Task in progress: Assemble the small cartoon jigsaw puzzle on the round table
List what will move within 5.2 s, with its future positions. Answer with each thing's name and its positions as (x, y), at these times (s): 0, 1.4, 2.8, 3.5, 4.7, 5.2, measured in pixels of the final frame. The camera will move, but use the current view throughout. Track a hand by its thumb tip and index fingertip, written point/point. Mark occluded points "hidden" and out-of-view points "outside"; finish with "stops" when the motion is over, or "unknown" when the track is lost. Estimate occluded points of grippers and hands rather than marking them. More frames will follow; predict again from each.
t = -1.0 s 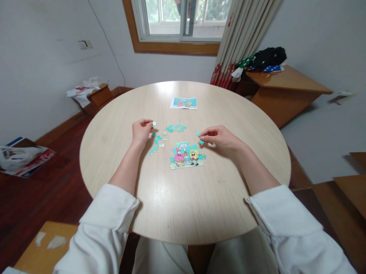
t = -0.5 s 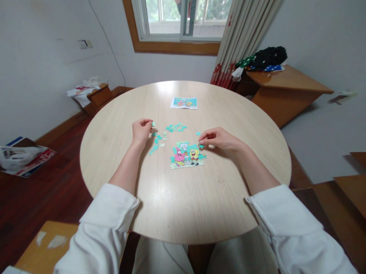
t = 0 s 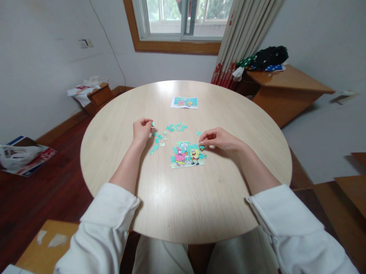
small turquoise puzzle piece: (153, 123) (151, 124) (151, 124) (151, 123) (155, 124) (160, 125)
left hand: (151, 124)/(153, 121) (149, 124)/(152, 121) (149, 124)/(152, 121) (149, 124)/(152, 121) (154, 123)/(154, 120) (159, 127)/(162, 122)
right hand: (198, 145)/(201, 145) (200, 152)/(201, 149) (198, 152)/(199, 150) (199, 152)/(199, 150) (198, 149)/(201, 148) (198, 148)/(202, 148)

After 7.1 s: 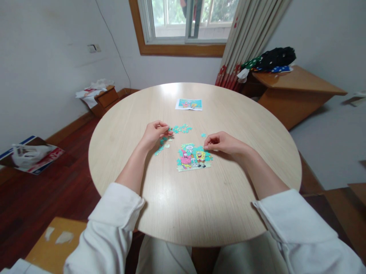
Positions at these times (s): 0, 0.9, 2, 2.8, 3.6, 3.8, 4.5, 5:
small turquoise puzzle piece: (170, 129) (170, 129) (168, 125) (168, 125) (173, 127) (175, 128) (179, 132) (164, 125)
left hand: (170, 127)/(166, 127) (171, 128)/(165, 128) (168, 125)/(167, 123) (167, 127)/(168, 122) (173, 129)/(174, 125) (175, 129)/(175, 126) (177, 135)/(180, 132) (162, 126)/(163, 124)
right hand: (203, 149)/(206, 150) (202, 144)/(206, 146) (205, 138)/(204, 137) stops

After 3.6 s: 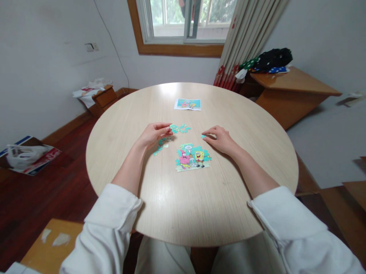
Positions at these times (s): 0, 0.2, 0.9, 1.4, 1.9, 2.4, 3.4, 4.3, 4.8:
small turquoise puzzle piece: (172, 127) (173, 127) (177, 132) (162, 125) (158, 128) stops
left hand: (172, 129)/(172, 125) (173, 129)/(174, 126) (176, 135)/(178, 132) (161, 126)/(162, 124) (156, 128)/(157, 126) (155, 129)/(158, 127) (153, 127)/(157, 126) (152, 131)/(152, 134) (159, 153)/(157, 150)

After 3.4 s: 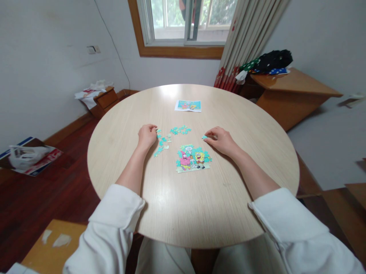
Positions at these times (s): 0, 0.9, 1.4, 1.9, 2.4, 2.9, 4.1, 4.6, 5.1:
small turquoise puzzle piece: (156, 155) (156, 155) (156, 155) (156, 153) (154, 150) (152, 145) (155, 145) (146, 142) hidden
left hand: (154, 129)/(158, 127) (153, 133)/(153, 135) (160, 154)/(158, 151) (157, 152)/(157, 151) (158, 149)/(157, 148) (154, 143)/(154, 143) (157, 146)/(157, 140) (148, 143)/(150, 138) unknown
right hand: (204, 139)/(204, 138) (209, 134)/(207, 136) (209, 134)/(208, 136) (207, 144)/(202, 144) (191, 161)/(186, 151) (193, 167)/(188, 156) (215, 145)/(213, 144) (216, 145)/(216, 142) (215, 145)/(216, 144)

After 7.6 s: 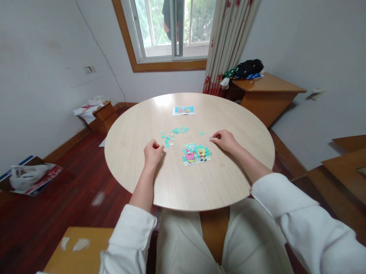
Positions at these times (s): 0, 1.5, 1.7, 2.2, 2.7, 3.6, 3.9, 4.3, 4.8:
turquoise patterned puzzle piece: (210, 138) (180, 144) (178, 145) stops
left hand: (161, 147)/(158, 149) (176, 147)/(176, 142) (177, 148)/(177, 143) (178, 149)/(178, 142) (178, 148)/(179, 143) (177, 147)/(178, 146) (177, 147)/(176, 146) (178, 147)/(175, 145) (181, 150)/(179, 147)
right hand: (210, 139)/(212, 139) (178, 145)/(182, 144) (177, 146)/(180, 145) (176, 146)/(179, 146) (177, 146)/(179, 144) (178, 148)/(179, 146) (178, 149)/(177, 147) (175, 150)/(174, 148) (179, 148)/(177, 145)

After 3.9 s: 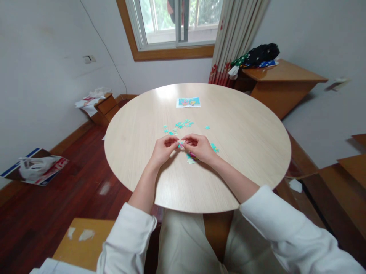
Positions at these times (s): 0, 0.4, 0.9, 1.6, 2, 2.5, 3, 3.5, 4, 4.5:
turquoise patterned puzzle piece: (181, 143) (180, 145) (181, 144) (181, 146) (184, 147) (185, 149) (185, 151) stops
left hand: (180, 144)/(179, 142) (181, 143)/(177, 141) (184, 147)/(182, 143) (184, 147)/(183, 145) (186, 149)/(184, 147) (186, 150)/(184, 149) (185, 152)/(185, 152) stops
right hand: (181, 145)/(180, 143) (178, 147)/(177, 145) (182, 145)/(180, 141) (190, 140)/(185, 140) (185, 145)/(186, 149) (186, 146)/(187, 148) (188, 142)/(188, 145) stops

